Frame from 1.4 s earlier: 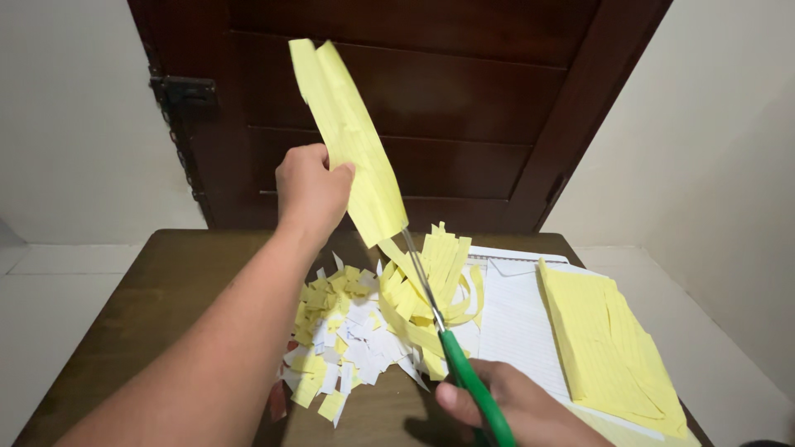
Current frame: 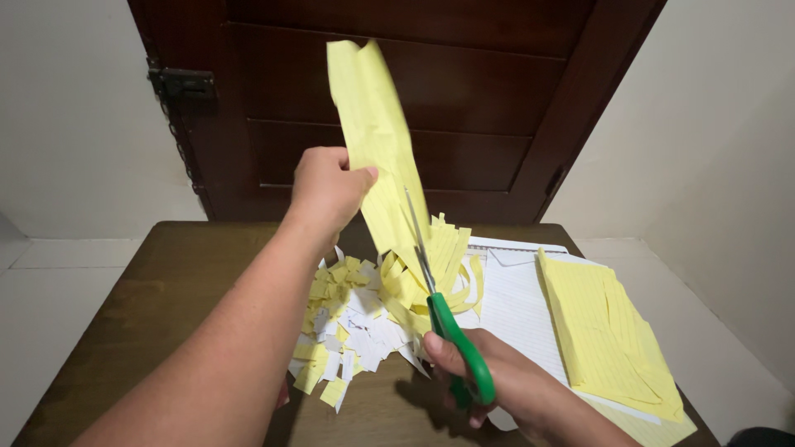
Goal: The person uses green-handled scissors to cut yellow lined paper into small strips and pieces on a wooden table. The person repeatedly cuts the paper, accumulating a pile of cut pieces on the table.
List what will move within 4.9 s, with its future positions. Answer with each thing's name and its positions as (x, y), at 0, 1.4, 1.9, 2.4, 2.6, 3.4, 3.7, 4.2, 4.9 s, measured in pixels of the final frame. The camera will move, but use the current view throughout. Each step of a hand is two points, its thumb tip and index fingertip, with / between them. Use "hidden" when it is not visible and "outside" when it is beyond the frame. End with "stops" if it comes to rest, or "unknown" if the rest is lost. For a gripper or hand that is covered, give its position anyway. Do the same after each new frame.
green-handled scissors: (436, 302) (451, 278) (456, 276) (465, 272) (464, 258) (464, 249) (464, 247) (465, 237) (475, 232)
yellow lined paper piece: (379, 147) (409, 169) (417, 181) (426, 185) (429, 193) (428, 234) (427, 230) (428, 251) (414, 288)
left hand: (375, 172)/(376, 173) (408, 185)/(411, 187) (415, 182)/(416, 196) (424, 191)/(425, 202) (429, 197)/(430, 206) (435, 196)/(441, 209) (431, 200)/(437, 215) (438, 213)/(444, 224) (419, 283)/(418, 292)
right hand: (432, 329)/(440, 376) (439, 315)/(461, 369) (449, 308)/(458, 361) (452, 306)/(457, 353) (450, 293)/(464, 346) (468, 271)/(450, 326) (454, 275)/(455, 326) (451, 255)/(458, 310) (456, 240)/(462, 286)

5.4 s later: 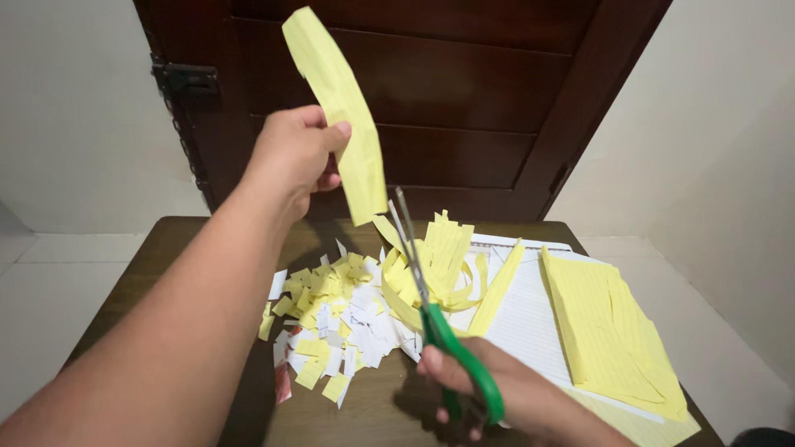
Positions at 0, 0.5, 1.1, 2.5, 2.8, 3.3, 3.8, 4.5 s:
green-handled scissors: (430, 312) (427, 315) (415, 314) (426, 312) (419, 304) (419, 296) (425, 298) (432, 291)
yellow lined paper piece: (348, 115) (358, 148) (361, 157) (367, 149) (382, 162) (383, 166) (392, 170) (403, 169)
left hand: (349, 128)/(354, 137) (348, 132)/(351, 133) (352, 142)/(352, 146) (369, 192)/(363, 140) (381, 192)/(376, 144) (383, 192)/(382, 152) (390, 187)/(384, 143) (405, 192)/(399, 144)
right hand: (429, 345)/(426, 377) (438, 343)/(424, 377) (420, 344)/(409, 382) (431, 345)/(423, 382) (422, 332)/(410, 375) (425, 324)/(411, 368) (413, 337)/(424, 374) (419, 328)/(432, 371)

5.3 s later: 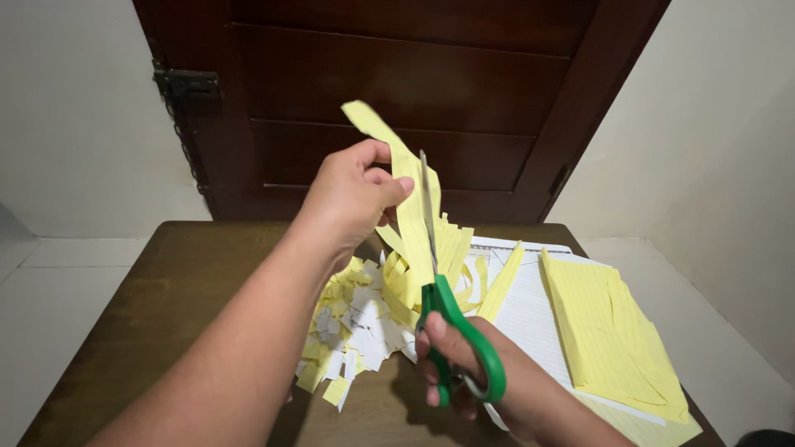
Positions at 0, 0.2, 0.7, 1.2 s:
yellow lined paper piece: (409, 181) (410, 175) (410, 180) (427, 178)
left hand: (413, 183)/(413, 170) (416, 183)/(416, 166) (417, 188)/(411, 155) (425, 194)/(419, 176)
right hand: (435, 315)/(425, 363) (441, 301)/(424, 347) (430, 316)/(443, 370) (433, 309)/(442, 364)

